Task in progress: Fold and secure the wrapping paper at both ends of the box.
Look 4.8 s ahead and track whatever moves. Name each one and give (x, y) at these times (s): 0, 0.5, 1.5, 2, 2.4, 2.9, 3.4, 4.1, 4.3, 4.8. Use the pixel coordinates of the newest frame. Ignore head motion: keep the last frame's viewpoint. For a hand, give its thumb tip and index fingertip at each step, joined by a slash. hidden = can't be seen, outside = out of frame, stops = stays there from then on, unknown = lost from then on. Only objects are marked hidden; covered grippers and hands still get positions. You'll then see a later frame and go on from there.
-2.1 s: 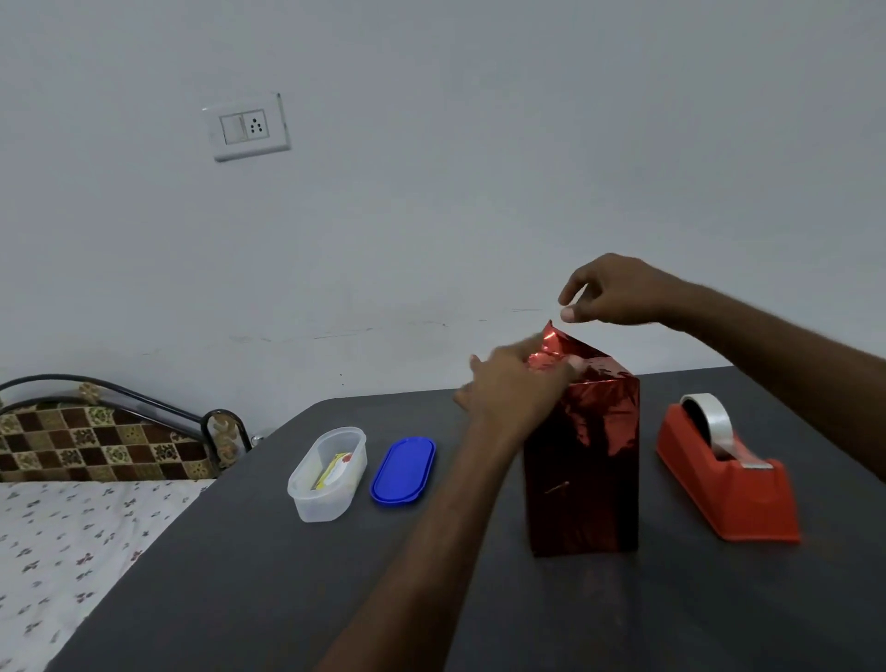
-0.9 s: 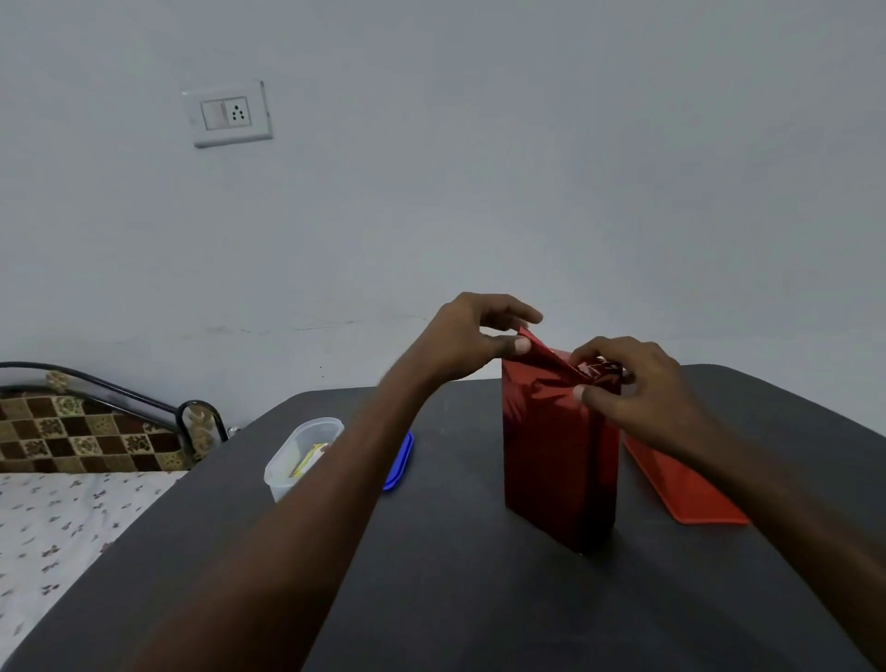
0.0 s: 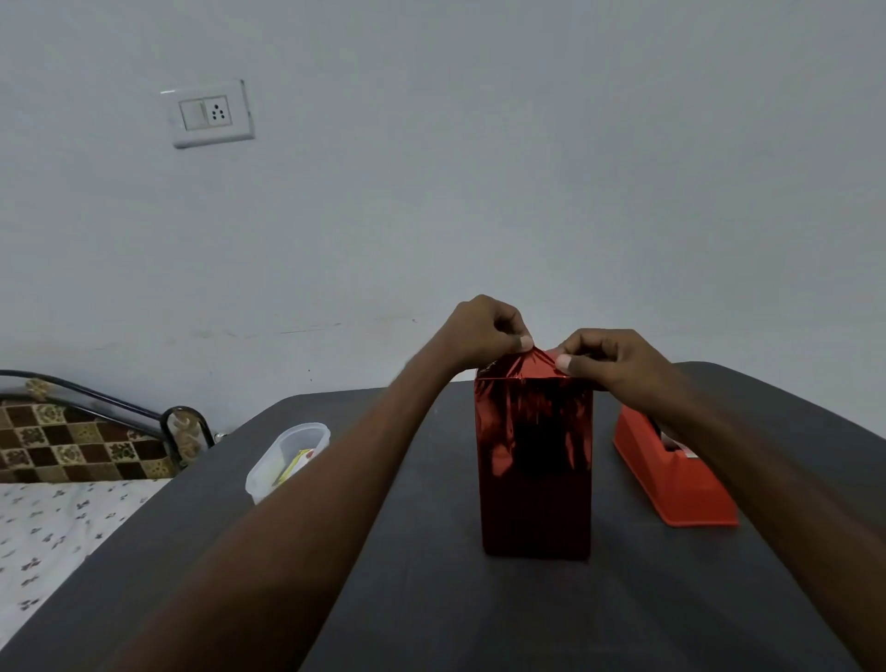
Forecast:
strip of clear tape: hidden hidden hidden hidden hidden (709, 478) (703, 474) (597, 331) (535, 332) (534, 356)
left hand: (524, 341)/(524, 346) (526, 362)/(523, 353) (546, 395)/(523, 347) (550, 402)/(527, 353) (549, 401)/(526, 355) (547, 402)/(527, 357) (548, 401)/(524, 354) (545, 406)/(523, 351) (545, 403)/(521, 350) (544, 397)/(517, 357)
right hand: (557, 362)/(555, 368) (562, 360)/(543, 358) (589, 350)/(569, 353) (688, 440)/(706, 428) (695, 437)/(708, 443) (721, 483)/(709, 499) (704, 488)/(698, 499) (597, 317)/(599, 331) (536, 322)/(546, 335) (527, 348)/(543, 353)

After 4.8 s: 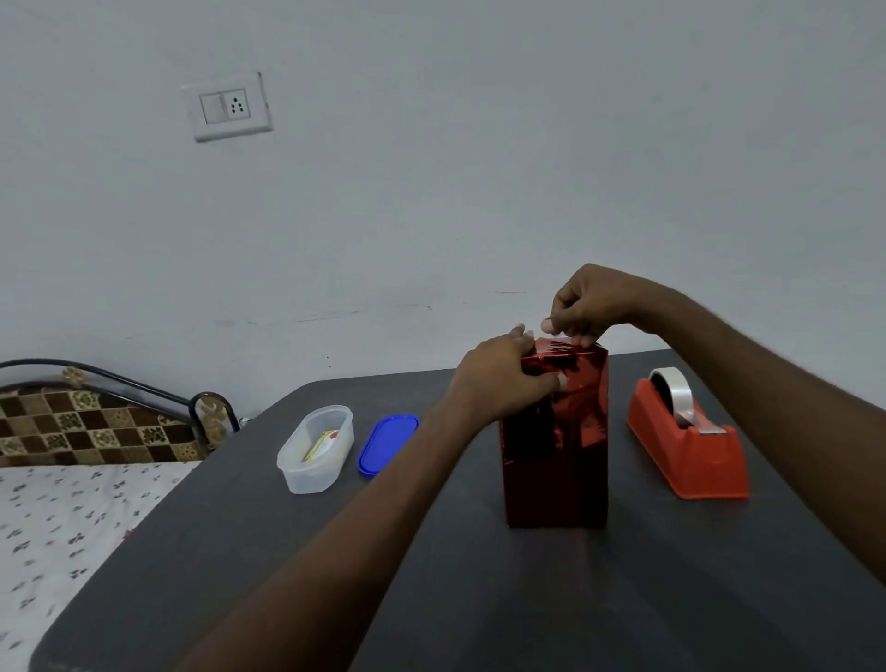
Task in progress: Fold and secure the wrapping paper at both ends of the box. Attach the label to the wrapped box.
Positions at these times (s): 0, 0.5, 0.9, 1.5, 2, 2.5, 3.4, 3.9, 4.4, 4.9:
red foil-wrapped box: (555, 441) (556, 440) (553, 438) (552, 436) (553, 434) (545, 429) (529, 454) (527, 459) stops
left hand: (562, 374)/(535, 338) (553, 360)/(538, 357) (545, 314)/(513, 346) (548, 324)/(515, 343) (506, 312)/(507, 329) (523, 379)/(482, 357) (499, 421)/(497, 435) (497, 423)/(494, 440) (429, 402)/(415, 395) (321, 451)/(328, 452)
right hand: (544, 329)/(560, 333) (542, 338)/(563, 329) (549, 337)/(552, 354) (562, 336)/(557, 354) (580, 314)/(561, 343) (566, 394)/(587, 367) (545, 415)/(552, 431) (543, 417)/(550, 442) (476, 401)/(499, 394) (345, 471)/(370, 444)

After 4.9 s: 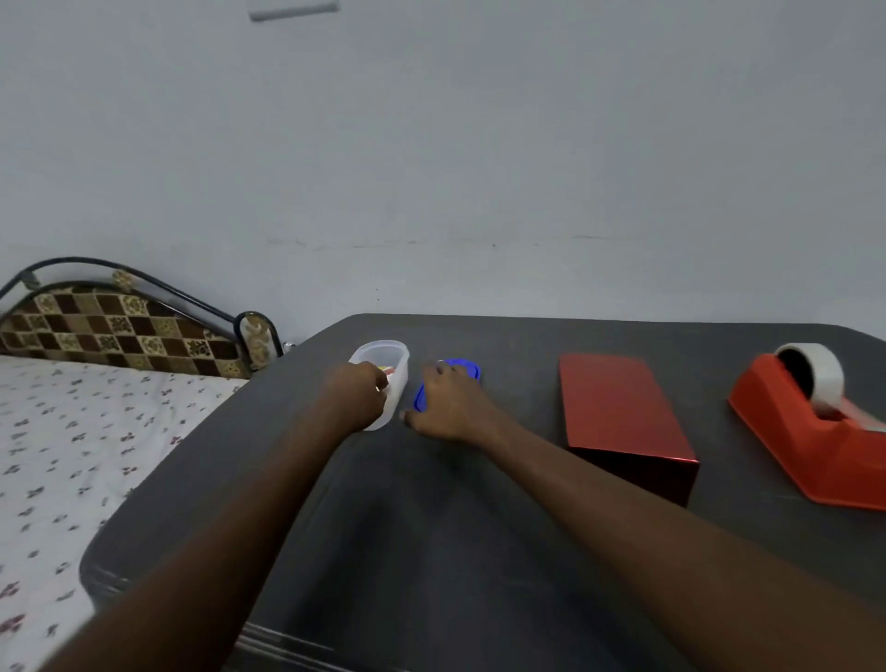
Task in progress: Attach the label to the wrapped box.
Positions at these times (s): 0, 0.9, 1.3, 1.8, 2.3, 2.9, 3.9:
yellow and white gift label: (386, 374) (373, 385) (368, 389) (367, 371) (372, 356) (442, 324) (641, 305)
left hand: (378, 388)/(383, 390) (383, 394)/(390, 370) (378, 388)/(390, 371) (368, 347)/(377, 347) (364, 327)/(374, 330) (432, 292)/(432, 287) (595, 308)/(601, 304)
right hand: (403, 414)/(429, 387) (391, 427)/(417, 395) (390, 426)/(416, 394) (391, 425)/(417, 397) (393, 426)/(418, 396) (474, 323)/(449, 327) (608, 306)/(628, 311)

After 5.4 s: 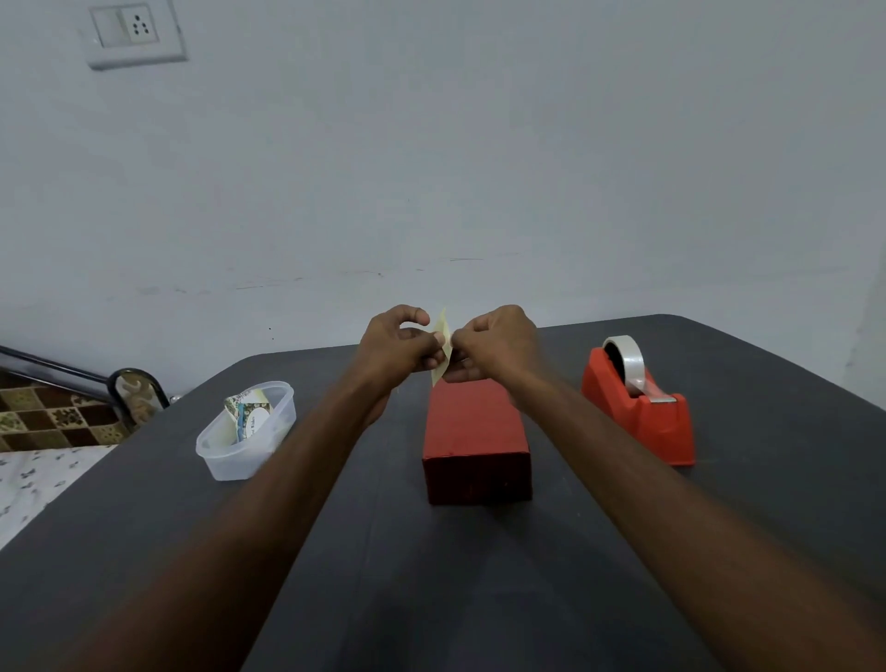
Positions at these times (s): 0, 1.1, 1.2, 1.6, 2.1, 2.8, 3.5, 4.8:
yellow and white gift label: (442, 346) (437, 353) (436, 354) (455, 353) (464, 374) (465, 359) (465, 352) (473, 378)
cream label backing paper: hidden hidden hidden (399, 368) (408, 454) stops
left hand: (438, 341)/(431, 329) (430, 350)/(428, 336) (429, 351)/(425, 337) (375, 372)/(380, 368) (385, 434)/(380, 436) (431, 352)/(436, 351) (439, 355)/(437, 358) (466, 376)/(464, 372)
right hand: (465, 350)/(458, 361) (446, 345)/(445, 363) (448, 346)/(442, 364) (487, 347)/(482, 365) (484, 352)/(494, 361) (487, 324)/(489, 348) (500, 354)/(499, 361) (489, 383)/(486, 392)

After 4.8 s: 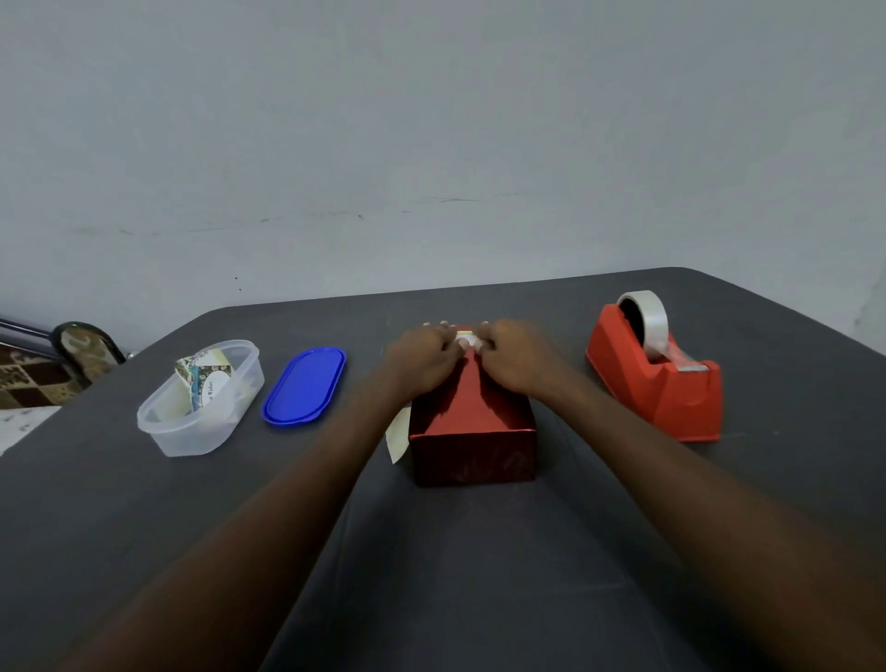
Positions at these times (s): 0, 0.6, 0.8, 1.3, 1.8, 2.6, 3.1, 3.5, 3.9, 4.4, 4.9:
clear plastic container: (201, 400) (201, 400) (201, 400) (201, 400) (201, 400) (199, 421) (208, 421) (210, 424) (207, 430) stops
blue oval lid: (305, 385) (305, 385) (280, 385) (153, 372) (72, 395) (119, 389) (144, 386) (157, 387) (159, 391) (163, 391) (175, 390)
left hand: (459, 336)/(456, 331) (352, 374)/(327, 359) (330, 405)/(309, 380) (206, 357)/(205, 369) (146, 394)/(140, 393) (181, 382)/(171, 380) (185, 390)/(166, 399) (185, 389)/(164, 403) (183, 403)/(176, 409) (172, 417)/(170, 409) (181, 420)/(181, 416)
right hand: (486, 345)/(481, 354) (446, 336)/(455, 338) (381, 342)/(390, 346) (300, 373)/(307, 376) (207, 377)/(206, 386) (236, 373)/(247, 371) (238, 390)/(244, 383) (239, 387)/(250, 385) (226, 396)/(243, 393) (231, 406)/(251, 387) (225, 413)/(239, 398)

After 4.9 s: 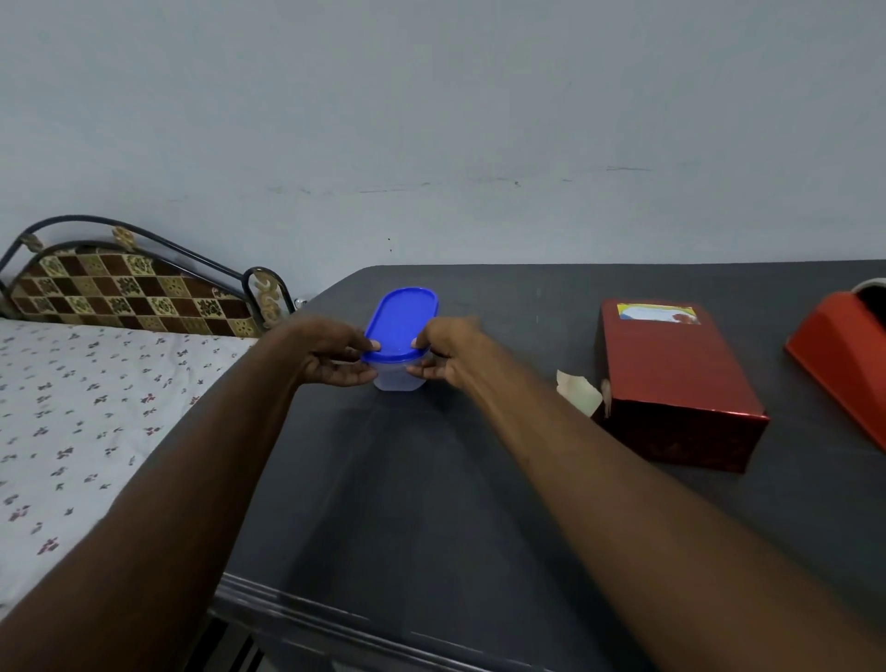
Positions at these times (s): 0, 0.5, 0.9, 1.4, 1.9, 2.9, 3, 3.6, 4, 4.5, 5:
orange tape dispenser: (844, 358) (844, 358) (844, 358) (844, 358) (844, 358) (844, 358) (844, 358) (784, 368) (829, 362) outside outside
clear plastic container: (400, 370) (398, 367) (398, 367) (401, 360) (355, 337) (364, 323) (364, 323) (364, 323) hidden hidden hidden
blue oval lid: (401, 324) (407, 321) (407, 323) (401, 320) (357, 303) (359, 297) (359, 297) (359, 297) hidden hidden hidden
left hand: (379, 355)/(373, 352) (385, 357)/(379, 358) (389, 352)/(376, 361) (380, 323)/(374, 331) (332, 307)/(325, 312) (633, 265)/(624, 271) (721, 270)/(702, 281) outside/(857, 336) outside outside outside
right hand: (414, 355)/(421, 344) (411, 356)/(408, 356) (409, 355)/(418, 357) (429, 324)/(440, 328) (369, 311)/(378, 312) (701, 262)/(709, 257) (783, 276)/(806, 259) outside outside outside outside

